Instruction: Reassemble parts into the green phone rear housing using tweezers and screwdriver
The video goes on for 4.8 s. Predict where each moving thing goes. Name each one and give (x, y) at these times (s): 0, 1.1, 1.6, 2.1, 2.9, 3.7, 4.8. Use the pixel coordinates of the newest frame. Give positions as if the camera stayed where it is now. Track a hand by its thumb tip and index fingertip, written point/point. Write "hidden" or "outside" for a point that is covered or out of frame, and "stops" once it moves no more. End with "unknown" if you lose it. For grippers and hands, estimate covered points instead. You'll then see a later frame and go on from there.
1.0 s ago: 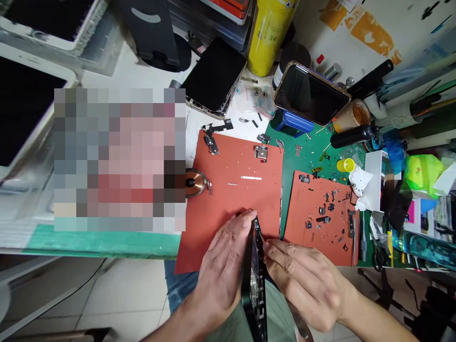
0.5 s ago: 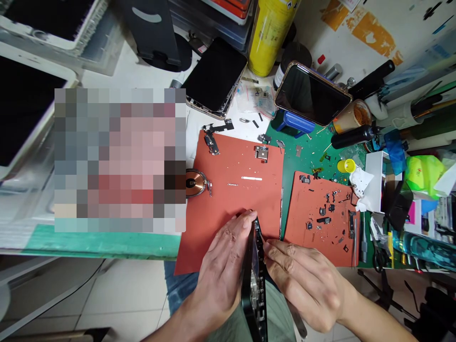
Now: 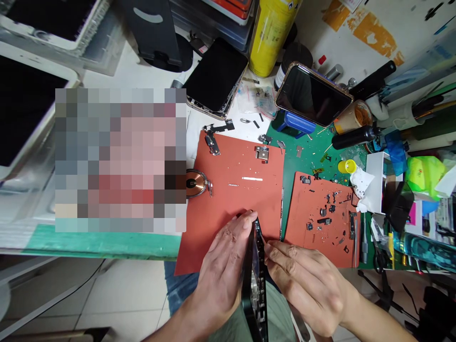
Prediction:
green phone rear housing: (255, 282) (255, 282) (257, 280) (258, 280) (254, 275) (243, 268) (232, 271)
metal tweezers: (289, 301) (289, 300) (286, 300) (286, 302) (320, 266) (331, 246) (339, 253)
left hand: (243, 254)/(252, 224) (242, 253)/(250, 225) (242, 252)/(254, 224) (241, 253)/(257, 226) (245, 255)/(249, 221) (260, 312)/(270, 244) (258, 339)/(266, 247)
right hand: (291, 290)/(268, 274) (291, 289)/(269, 274) (290, 290)/(267, 275) (288, 290)/(266, 275) (302, 257)/(293, 256) (309, 243)/(308, 249) (314, 254)/(321, 258)

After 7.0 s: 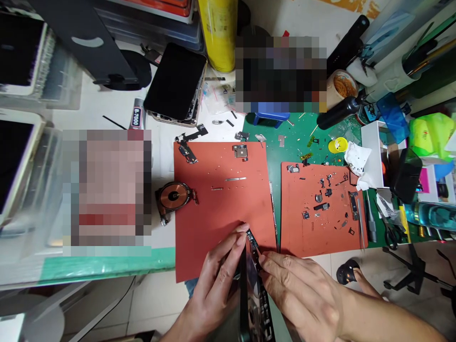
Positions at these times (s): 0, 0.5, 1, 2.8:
right hand: (285, 304)/(263, 285) (286, 304)/(261, 285) (284, 299)/(260, 280) (263, 244)/(255, 261)

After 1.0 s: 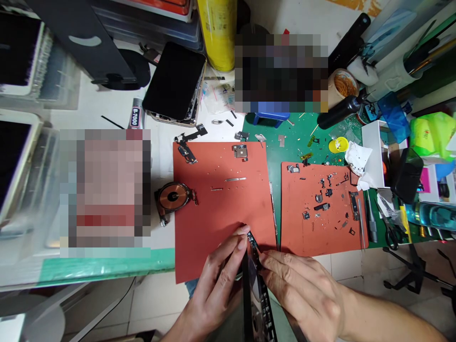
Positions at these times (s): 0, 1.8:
right hand: (285, 300)/(260, 281) (263, 244)/(255, 262)

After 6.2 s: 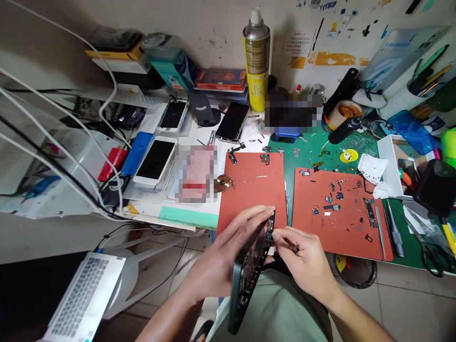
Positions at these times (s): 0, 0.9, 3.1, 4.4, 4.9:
green phone rear housing: hidden (249, 247) (256, 224) stops
metal tweezers: (291, 246) (298, 233) (301, 176) stops
right hand: (275, 235)/(274, 256) (280, 223)/(280, 237) (292, 177)/(296, 176) stops

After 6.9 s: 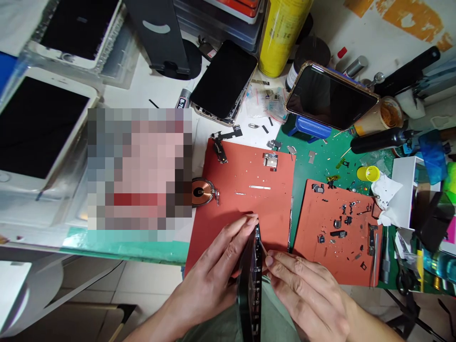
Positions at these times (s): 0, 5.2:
metal tweezers: (281, 290) (324, 219)
right hand: (282, 285)/(262, 282) (305, 214)/(310, 211)

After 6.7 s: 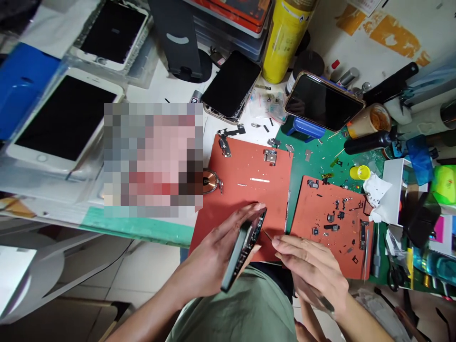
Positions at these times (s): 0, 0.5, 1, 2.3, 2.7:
green phone rear housing: (243, 250) (286, 241) (289, 238) (291, 243) (291, 245)
metal tweezers: (299, 270) (325, 261) (313, 259) (311, 268) (327, 269)
left hand: (251, 247)/(259, 211) (239, 250)/(277, 220) (245, 246)/(272, 209) (252, 244)/(277, 210) (253, 244)/(280, 211)
right hand: (288, 261)/(275, 258) (298, 247)/(293, 256) (294, 243)/(286, 253) (297, 246)/(284, 265) (298, 250)/(293, 260)

